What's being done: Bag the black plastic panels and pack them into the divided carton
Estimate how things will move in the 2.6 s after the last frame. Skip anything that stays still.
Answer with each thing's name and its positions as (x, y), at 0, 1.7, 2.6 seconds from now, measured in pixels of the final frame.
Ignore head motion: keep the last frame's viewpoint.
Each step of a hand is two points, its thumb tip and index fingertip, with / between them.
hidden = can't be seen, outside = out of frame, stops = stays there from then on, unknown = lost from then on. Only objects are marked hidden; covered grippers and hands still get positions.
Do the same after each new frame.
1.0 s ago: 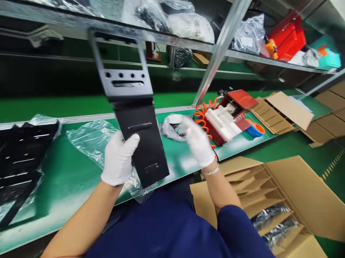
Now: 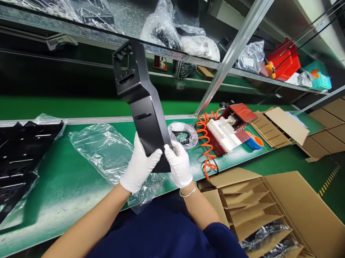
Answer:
black plastic panel: (143, 111) (141, 132) (149, 128)
left hand: (160, 144)/(146, 126) (133, 124)/(147, 131) (140, 133)/(142, 132)
right hand: (164, 145)/(164, 143) (150, 172)/(156, 167) (186, 135)/(175, 131)

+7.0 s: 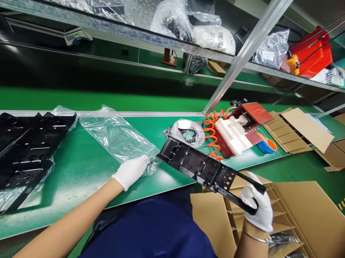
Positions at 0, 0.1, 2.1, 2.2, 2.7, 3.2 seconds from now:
black plastic panel: (208, 174) (203, 175) (156, 160) stops
clear plastic bag: (120, 140) (116, 138) (151, 158) stops
left hand: (146, 161)/(145, 166) (145, 154)/(145, 159) (160, 167)/(166, 165) (139, 155)/(144, 152) (129, 161)/(137, 153) (133, 154)/(140, 148)
right hand: (249, 184)/(247, 175) (243, 185)/(242, 175) (193, 169)/(194, 176) (197, 170)/(197, 177) (199, 170)/(204, 178) (200, 170)/(205, 177)

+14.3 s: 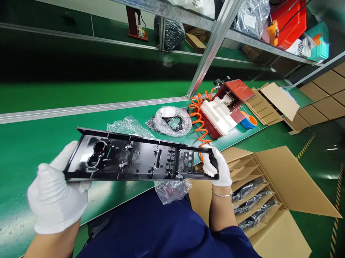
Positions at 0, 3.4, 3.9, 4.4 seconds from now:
black plastic panel: (143, 159) hidden hidden (129, 161)
right hand: (213, 148)/(202, 148) (169, 147)/(165, 141) unknown

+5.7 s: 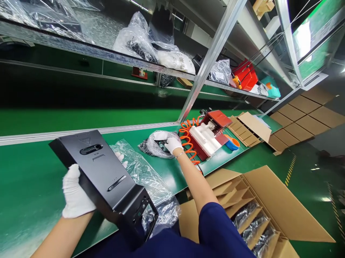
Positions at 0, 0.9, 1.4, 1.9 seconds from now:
black plastic panel: (108, 185) (112, 187) (111, 187) (119, 189)
left hand: (81, 161)/(104, 148) (87, 161)/(107, 152) (85, 160)/(108, 151) (87, 161)/(112, 149)

